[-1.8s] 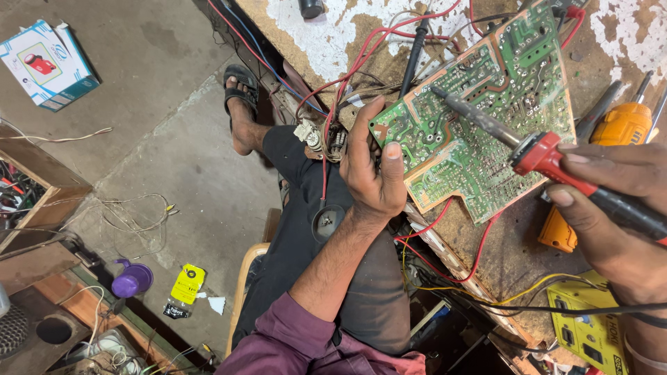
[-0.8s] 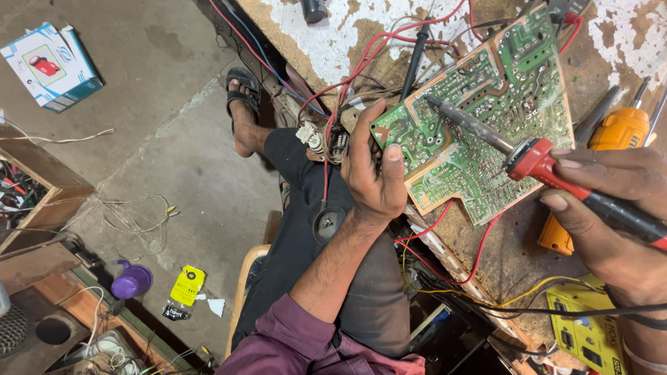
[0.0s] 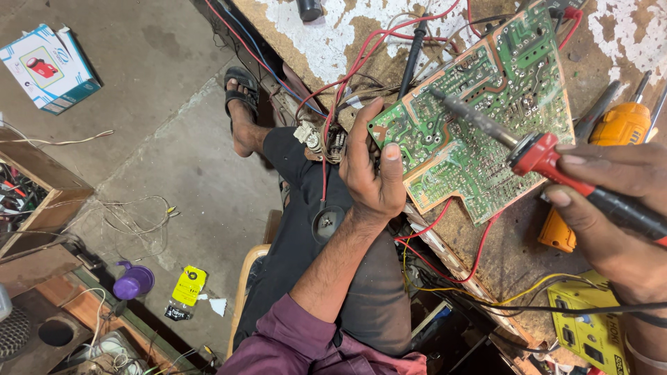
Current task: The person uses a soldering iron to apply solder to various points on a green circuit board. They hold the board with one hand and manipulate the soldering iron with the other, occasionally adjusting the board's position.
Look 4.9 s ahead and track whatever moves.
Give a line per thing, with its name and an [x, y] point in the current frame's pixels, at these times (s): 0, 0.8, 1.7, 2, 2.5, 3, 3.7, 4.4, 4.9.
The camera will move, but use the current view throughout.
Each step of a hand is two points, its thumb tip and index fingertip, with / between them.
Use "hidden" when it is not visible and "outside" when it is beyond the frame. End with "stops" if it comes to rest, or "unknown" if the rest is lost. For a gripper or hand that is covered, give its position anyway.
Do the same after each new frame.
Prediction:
right hand: [555, 191]/[579, 171] [548, 190]/[570, 174] [548, 190]/[572, 172] [547, 191]/[573, 171] [545, 196]/[569, 175] [544, 199]/[568, 176] [538, 192]/[564, 171] [538, 197]/[565, 174] [542, 193]/[567, 171]

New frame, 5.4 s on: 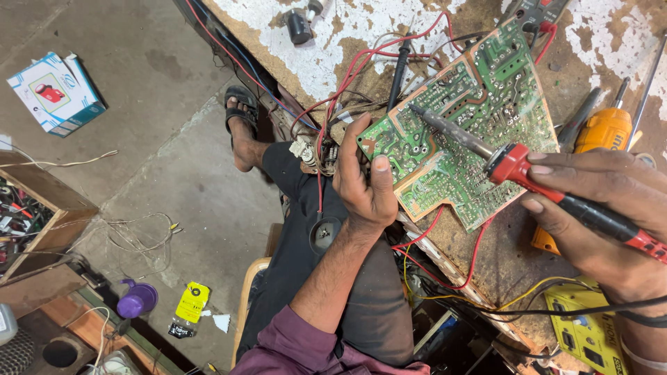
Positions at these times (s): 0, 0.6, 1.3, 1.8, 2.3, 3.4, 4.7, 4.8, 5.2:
red and black soldering iron: [511, 165] [509, 167] [533, 139] [551, 143] [553, 144] [530, 153] [511, 167] stops
green circuit board: [467, 130] [469, 133] [462, 137] [473, 148] [473, 148] [473, 148] [474, 138] stops
left hand: [377, 160]/[360, 121] [380, 158]/[362, 119] [377, 156]/[359, 116] outside/[528, 311] outside [341, 132]/[329, 106] [375, 155]/[367, 116] stops
right hand: [522, 198]/[545, 177] [523, 199]/[544, 178] [543, 167]/[565, 152] [563, 173]/[586, 143] [562, 173]/[585, 152] [546, 179]/[563, 153] [528, 202]/[544, 175] stops

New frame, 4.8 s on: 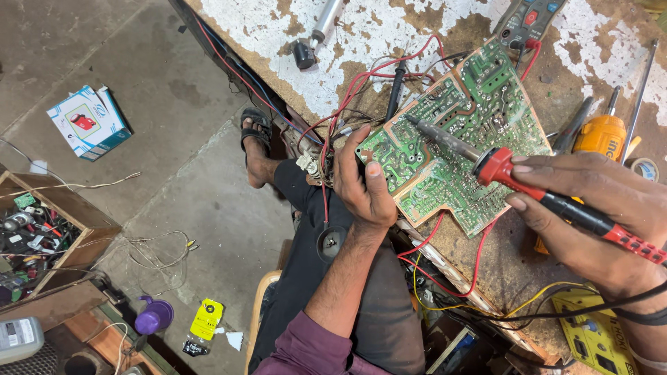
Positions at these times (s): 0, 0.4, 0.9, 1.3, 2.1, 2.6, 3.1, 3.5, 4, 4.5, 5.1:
red and black soldering iron: [496, 168] [497, 170] [500, 167] [499, 167] [498, 172] [499, 174] [493, 175] [507, 164] [512, 159] [508, 163] [524, 147]
right hand: [514, 199]/[525, 173] [515, 200]/[526, 173] [516, 196]/[528, 172] [517, 199]/[529, 171] [516, 201]/[528, 176] [517, 202]/[532, 179] [514, 200]/[527, 179] [527, 189]/[540, 166] [531, 179]/[541, 153] [532, 183]/[543, 157] [561, 158]/[556, 150]

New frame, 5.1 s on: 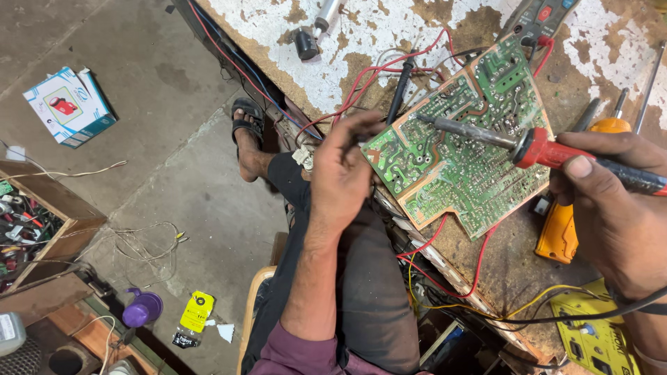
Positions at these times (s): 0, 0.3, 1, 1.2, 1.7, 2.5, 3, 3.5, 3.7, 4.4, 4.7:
red and black soldering iron: [535, 149] [535, 154] [544, 150] [549, 152] [546, 144] [530, 150] [546, 153] [537, 147] [554, 147] [535, 145] [534, 146]
green circuit board: [465, 143] [470, 141] [471, 139] [478, 141] [455, 138] [443, 141] [449, 143] [452, 145] [474, 144] stops
left hand: [366, 156]/[372, 117] [387, 148]/[392, 119] [396, 157]/[392, 109] [396, 150]/[399, 111] [386, 143]/[382, 112] [378, 139]/[370, 123] [391, 140]/[381, 99] [394, 136]/[372, 92] [391, 139]/[382, 96] [398, 147]/[389, 107] [399, 149]/[390, 109]
right hand: [574, 162]/[568, 153] [579, 171]/[572, 157] [587, 172]/[583, 159] [587, 170]/[583, 162] [574, 161]/[566, 137] [561, 168]/[551, 143] [576, 172]/[563, 146] [571, 166]/[560, 142] [596, 155]/[579, 145] [586, 144]/[568, 145] [583, 145]/[564, 148]

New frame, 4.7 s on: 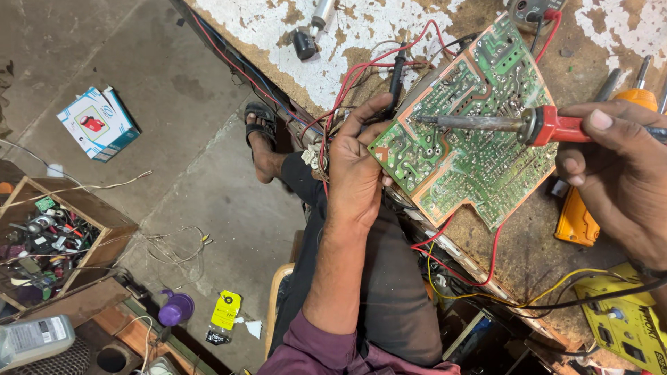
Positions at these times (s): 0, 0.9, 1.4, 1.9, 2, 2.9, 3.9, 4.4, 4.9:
red and black soldering iron: [544, 126] [539, 125] [543, 131] [542, 132] [540, 130] [542, 140] [540, 127] [537, 129] [534, 129]
left hand: [398, 142]/[388, 102] [396, 140]/[386, 103] [396, 144]/[386, 104] [395, 141]/[385, 105] [395, 141]/[385, 105] [392, 139]/[378, 119] [393, 138]/[381, 119] [393, 138]/[368, 136] [391, 139]/[362, 139]
right hand: [600, 121]/[578, 126] [595, 109]/[563, 121] [590, 134]/[578, 129] [596, 129]/[574, 134] [595, 126]/[571, 134] [592, 157]/[589, 139] [590, 133]/[581, 123] [585, 134]/[576, 123] [584, 141]/[580, 130]

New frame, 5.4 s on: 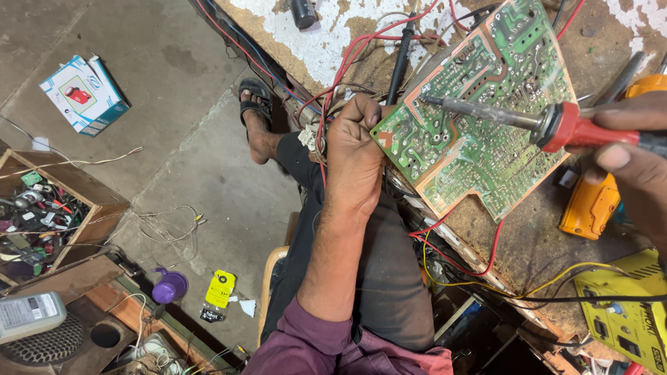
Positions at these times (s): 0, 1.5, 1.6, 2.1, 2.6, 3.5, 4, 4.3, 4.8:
red and black soldering iron: [562, 127] [556, 117] [556, 117] [561, 126] [571, 113] [575, 166] [540, 177] [537, 169] [589, 131]
small electronic component: hidden hidden hidden hidden hidden [392, 121] [393, 125] [393, 126] [399, 154]
left hand: [400, 123]/[373, 125] [401, 124]/[371, 123] [401, 124]/[371, 124] [400, 122]/[373, 124] [397, 119]/[378, 118] [400, 132]/[383, 119] [401, 138]/[382, 125] [397, 137]/[382, 129] [378, 166]/[372, 151]
right hand: [611, 154]/[613, 126] [617, 124]/[599, 122] [616, 122]/[598, 122] [624, 126]/[604, 125] [635, 120]/[616, 118] [618, 213]/[633, 182] [561, 219]/[586, 189] [563, 208]/[592, 177] [610, 175]/[635, 146]

